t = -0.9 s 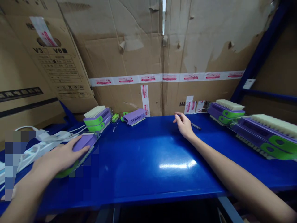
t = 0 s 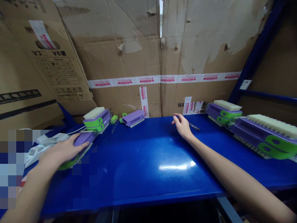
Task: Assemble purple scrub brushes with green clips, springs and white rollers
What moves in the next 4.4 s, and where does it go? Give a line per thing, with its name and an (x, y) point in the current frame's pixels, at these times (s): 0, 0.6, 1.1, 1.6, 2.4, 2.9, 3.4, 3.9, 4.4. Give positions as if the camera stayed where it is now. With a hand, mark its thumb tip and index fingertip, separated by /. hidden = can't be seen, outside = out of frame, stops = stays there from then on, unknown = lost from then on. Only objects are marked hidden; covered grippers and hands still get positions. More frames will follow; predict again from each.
assembled purple scrub brush with green end: (81, 145) (81, 146) (80, 145) (74, 150) stops
purple scrub brush body: (134, 118) (134, 118) (134, 118) (134, 118) (157, 119) (159, 119) (159, 119) (158, 119) (161, 117)
large green end clip: (123, 118) (123, 118) (123, 118) (123, 118) (123, 118) (124, 116) (135, 117) (143, 124) (143, 124)
left hand: (88, 138)/(79, 132) (89, 138)/(80, 132) (89, 139)/(79, 133) (97, 130)/(82, 125) (149, 125)/(150, 115) (124, 124)/(125, 117) (140, 125)/(144, 123) (125, 121)/(125, 118) (129, 125)/(129, 123)
right hand: (173, 116)/(172, 115) (173, 116)/(172, 115) (173, 117)/(171, 115) (173, 117)/(171, 115) (171, 118)/(172, 114) (166, 124)/(167, 115) (164, 126)/(164, 117) (161, 132)/(158, 124) (165, 128)/(161, 121)

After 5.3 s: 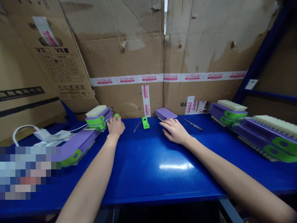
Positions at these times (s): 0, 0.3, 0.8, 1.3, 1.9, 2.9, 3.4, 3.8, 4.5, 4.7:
large green end clip: (146, 123) (146, 123) (146, 123) (146, 123) (146, 123) (146, 123) (146, 123) (151, 121) (171, 117) (176, 115)
metal coil spring: (137, 126) (137, 126) (137, 126) (137, 126) (137, 126) (137, 126) (137, 126) (139, 125) (143, 123) (145, 122)
left hand: (122, 122)/(120, 117) (122, 122)/(121, 120) (122, 121)/(122, 120) (123, 122)/(123, 120) (124, 123)/(123, 120) (124, 123)/(124, 120) (139, 120)/(135, 119) (152, 129)/(150, 129) (162, 130)/(162, 125) (157, 132)/(156, 129)
right hand: (164, 130)/(159, 124) (164, 130)/(159, 124) (164, 130)/(159, 124) (164, 130)/(159, 124) (164, 131)/(160, 125) (164, 133)/(160, 127) (164, 133)/(160, 127) (164, 133)/(161, 124) (168, 120)/(167, 115) (171, 116)/(172, 113)

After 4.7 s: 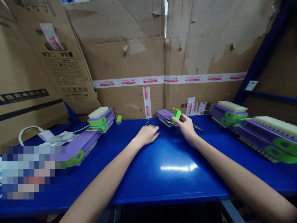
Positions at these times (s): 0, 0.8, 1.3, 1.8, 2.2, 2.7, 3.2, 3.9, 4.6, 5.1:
purple scrub brush body: (166, 117) (166, 117) (166, 117) (158, 125) (156, 125) (158, 125) (158, 125) (153, 128) stops
large green end clip: (176, 116) (173, 116) (175, 116) (172, 119) (176, 121) (172, 124) (172, 126) (166, 129) stops
metal coil spring: (147, 123) (128, 122) stops
left hand: (158, 133)/(157, 130) (148, 128)/(145, 126) (149, 128)/(146, 126) (159, 130)/(154, 116) (157, 129)/(152, 120) (158, 131)/(154, 121) (159, 133)/(158, 120) (160, 135)/(163, 122) (161, 134)/(164, 122) (162, 135)/(161, 122)
right hand: (172, 117)/(173, 114) (171, 117)/(171, 115) (172, 116)/(172, 116) (172, 118)/(170, 119) (176, 117)/(176, 118) (171, 120)/(171, 120) (169, 119)/(169, 121) (166, 125)/(162, 120) (165, 126)/(162, 120) (163, 125)/(164, 118)

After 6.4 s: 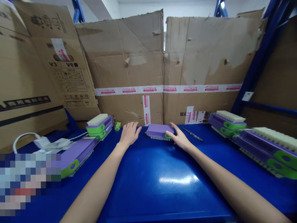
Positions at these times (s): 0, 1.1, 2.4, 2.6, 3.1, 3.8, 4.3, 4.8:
purple scrub brush body: (159, 132) (163, 128) (164, 126) (163, 126) (156, 124) stops
large green end clip: (168, 135) (168, 134) (170, 132) (168, 131) (164, 127) stops
small green clip: (118, 126) (125, 126) (131, 124) (134, 124) (141, 127) (153, 130) stops
metal coil spring: (126, 133) (126, 133) hidden hidden (142, 127) (159, 138) (160, 132) (162, 130)
left hand: (140, 127)/(138, 123) (124, 127)/(124, 125) (128, 128)/(132, 129) (131, 129)/(132, 130) (139, 132)/(138, 134) (155, 135)/(152, 136) (159, 135)/(157, 136) (158, 132)/(158, 130)
right hand: (167, 131)/(170, 122) (168, 130)/(173, 123) (169, 130)/(174, 123) (169, 131)/(173, 123) (171, 132)/(170, 125) (162, 141)/(157, 132) (162, 133)/(165, 125) (165, 132)/(164, 126)

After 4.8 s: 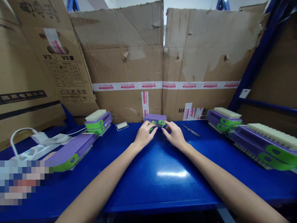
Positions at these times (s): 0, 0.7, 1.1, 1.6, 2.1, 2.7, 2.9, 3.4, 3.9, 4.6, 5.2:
small green clip: (152, 128) (148, 123) (157, 134) (157, 133) (155, 133) (155, 129) (156, 128) (155, 133) (157, 130) (156, 134) (158, 133)
metal coil spring: (161, 126) (158, 125) (178, 132) (177, 128) (172, 131) (170, 131) (171, 130) (173, 131) (173, 130) (168, 132) (174, 129)
left hand: (156, 128)/(157, 126) (153, 123)/(151, 126) (162, 131)/(159, 133) (160, 130)/(159, 133) (159, 133)/(158, 132) (157, 134)/(156, 124) (158, 133)/(155, 123) (158, 131)/(156, 127) (159, 131)/(161, 127) (158, 134)/(157, 125) (161, 134)/(159, 126)
right hand: (163, 128)/(162, 122) (163, 126)/(171, 116) (158, 130)/(157, 125) (160, 128)/(161, 129) (159, 132)/(159, 130) (158, 134)/(158, 130) (158, 132)/(159, 130) (157, 134)/(158, 130) (158, 133)/(158, 129) (158, 135)/(158, 130) (160, 133)/(160, 129)

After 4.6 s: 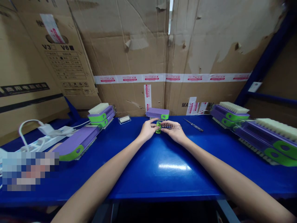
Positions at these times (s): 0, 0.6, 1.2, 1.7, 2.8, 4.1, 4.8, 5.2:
metal coil spring: (171, 126) (177, 123) (176, 121) (173, 123) (170, 124) (169, 126) (169, 130) (169, 129)

